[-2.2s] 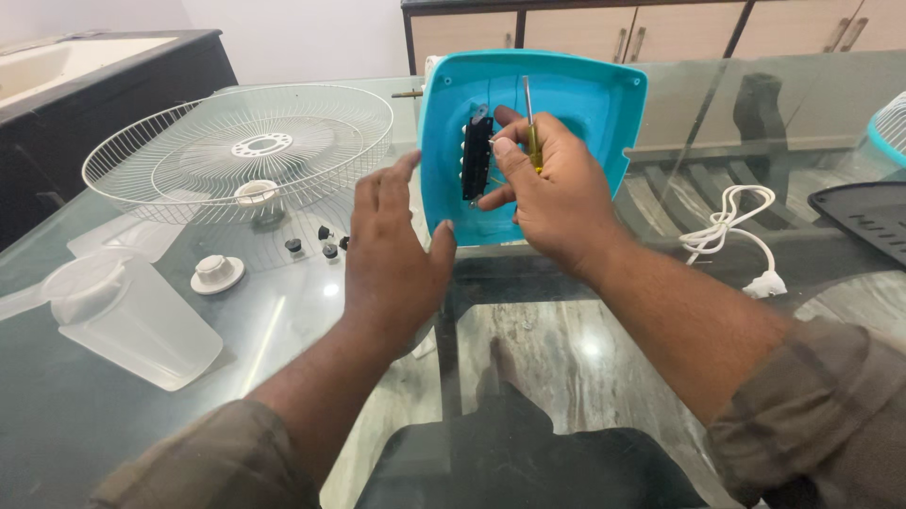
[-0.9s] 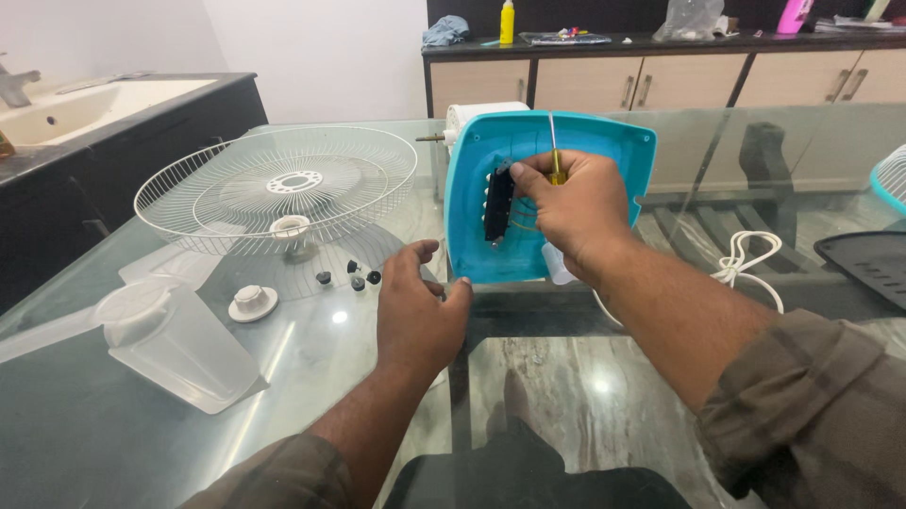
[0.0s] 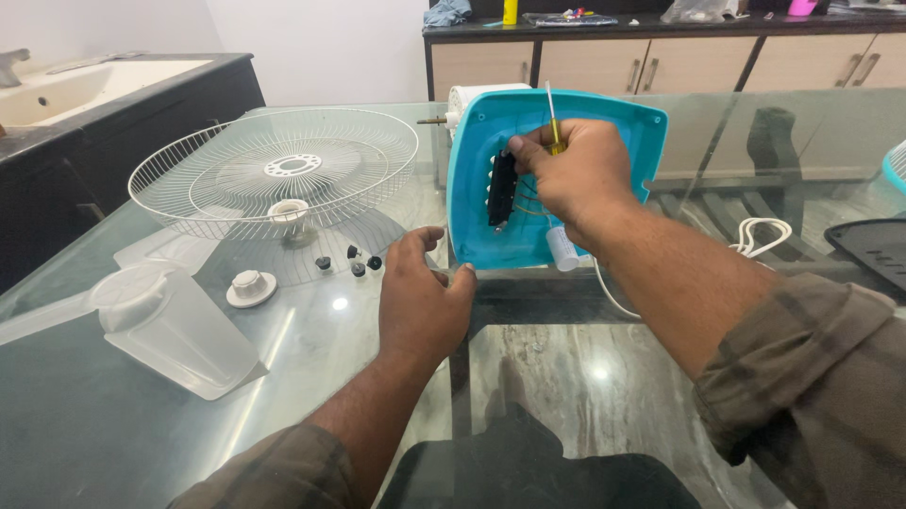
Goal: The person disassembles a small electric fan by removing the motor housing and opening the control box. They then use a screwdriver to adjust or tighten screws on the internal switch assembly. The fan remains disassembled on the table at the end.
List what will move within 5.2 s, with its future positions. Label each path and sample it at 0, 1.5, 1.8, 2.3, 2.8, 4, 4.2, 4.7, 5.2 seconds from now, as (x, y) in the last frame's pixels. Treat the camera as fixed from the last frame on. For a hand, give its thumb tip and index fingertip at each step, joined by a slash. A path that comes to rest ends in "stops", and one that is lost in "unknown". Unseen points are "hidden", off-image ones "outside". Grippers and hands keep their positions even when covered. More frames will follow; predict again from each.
yellow-handled screwdriver: (555, 134) (521, 135) (528, 134) (546, 160) (542, 215) (549, 175) (548, 176) (547, 176) (551, 192)
left hand: (468, 271)/(437, 233) (469, 272)/(438, 236) (466, 273)/(435, 236) (466, 270)/(434, 232) (472, 262)/(446, 224) (510, 167)/(518, 158) (514, 162)/(522, 163) (513, 161)/(525, 155) (519, 177)/(523, 180)
right hand: (510, 143)/(516, 154) (504, 131)/(528, 160) (496, 134)/(521, 167) (530, 160)/(529, 189) (541, 182)/(508, 191) (549, 197)/(540, 162) (547, 188)/(535, 161) (546, 190)/(533, 161) (546, 162)/(529, 170)

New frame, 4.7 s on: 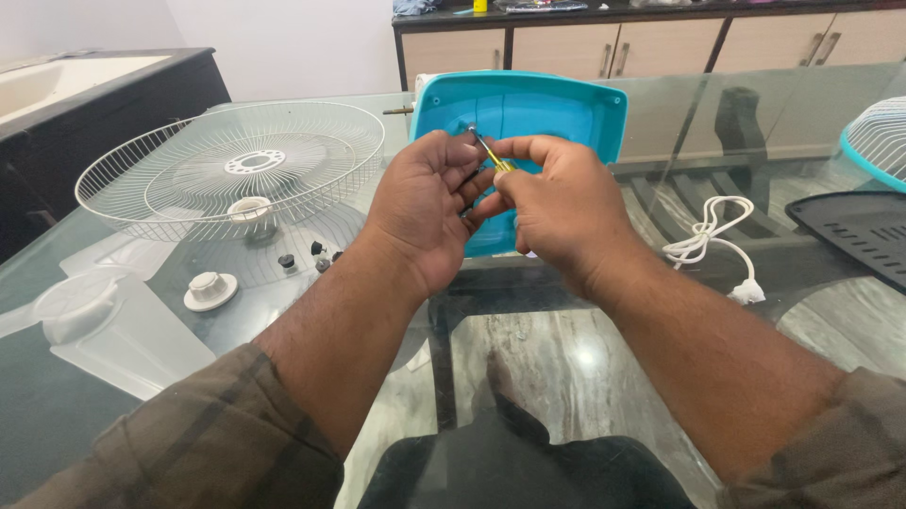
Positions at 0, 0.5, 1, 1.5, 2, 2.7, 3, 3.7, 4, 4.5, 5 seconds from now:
yellow-handled screwdriver: (501, 164) (508, 180) (495, 167) (496, 171) (498, 154) (484, 184) (477, 172) (479, 169) (487, 164) (479, 161) (478, 143)
left hand: (465, 150)/(478, 144) (472, 167)/(479, 169) (526, 217)/(494, 169) (506, 185)/(497, 155) (508, 176)/(494, 141) (511, 210)/(499, 188) (489, 195)/(492, 177) (499, 204)/(466, 143) (492, 188)/(483, 158) (486, 170)/(492, 145) (460, 167)/(486, 173)
right hand: (499, 179)/(488, 150) (500, 150)/(485, 159) (501, 144)/(450, 153) (506, 124)/(478, 163) (498, 119)/(477, 145) (497, 145)/(475, 173) (505, 134)/(486, 176) (499, 150)/(465, 161) (504, 140)/(456, 162) (488, 150)/(495, 159) (492, 155)/(498, 166)

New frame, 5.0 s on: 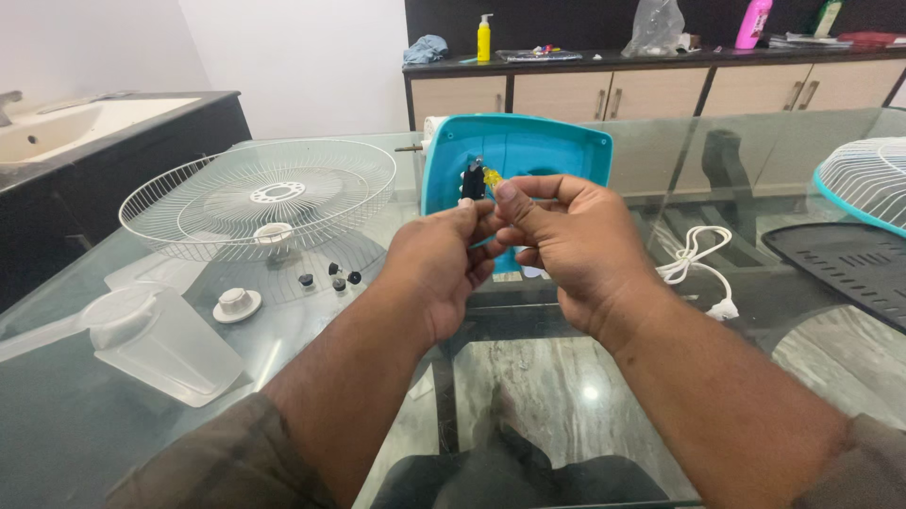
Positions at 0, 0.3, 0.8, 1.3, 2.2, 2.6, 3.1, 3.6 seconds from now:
yellow-handled screwdriver: (491, 178) (499, 182) (509, 201) (502, 206) (499, 195) (510, 198) (508, 201) (510, 192)
left hand: (474, 199)/(496, 205) (489, 175)/(516, 191) (502, 179)/(508, 200) (501, 174)/(512, 209) (494, 177)/(496, 203) (490, 185)/(512, 206) (496, 170)/(502, 196) (505, 165)/(510, 196)
right hand: (503, 189)/(508, 199) (510, 191)/(505, 202) (498, 214)/(502, 223) (523, 208)/(497, 220) (492, 203)/(498, 258) (525, 198)/(516, 236) (525, 176)/(499, 234) (521, 179)/(514, 210)

